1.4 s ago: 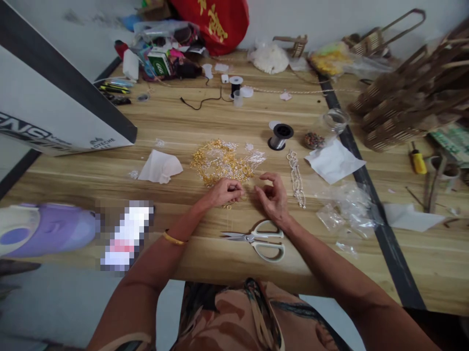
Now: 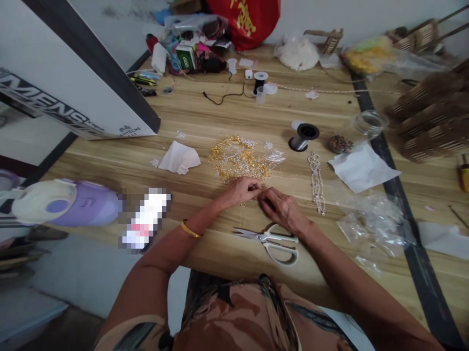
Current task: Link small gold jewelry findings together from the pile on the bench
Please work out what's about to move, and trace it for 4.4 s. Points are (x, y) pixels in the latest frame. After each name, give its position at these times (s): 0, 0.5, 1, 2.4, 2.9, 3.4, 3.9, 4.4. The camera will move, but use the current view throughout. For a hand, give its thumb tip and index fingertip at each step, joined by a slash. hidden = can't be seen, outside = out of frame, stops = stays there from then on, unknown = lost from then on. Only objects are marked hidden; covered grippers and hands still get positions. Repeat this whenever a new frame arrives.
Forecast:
right hand: (263, 202)/(260, 202) (266, 202)/(262, 202) (261, 204)/(262, 201) (262, 197)/(257, 183) (271, 193)/(267, 182) (272, 194)/(273, 179) (273, 191)/(267, 187) (270, 192)/(266, 191)

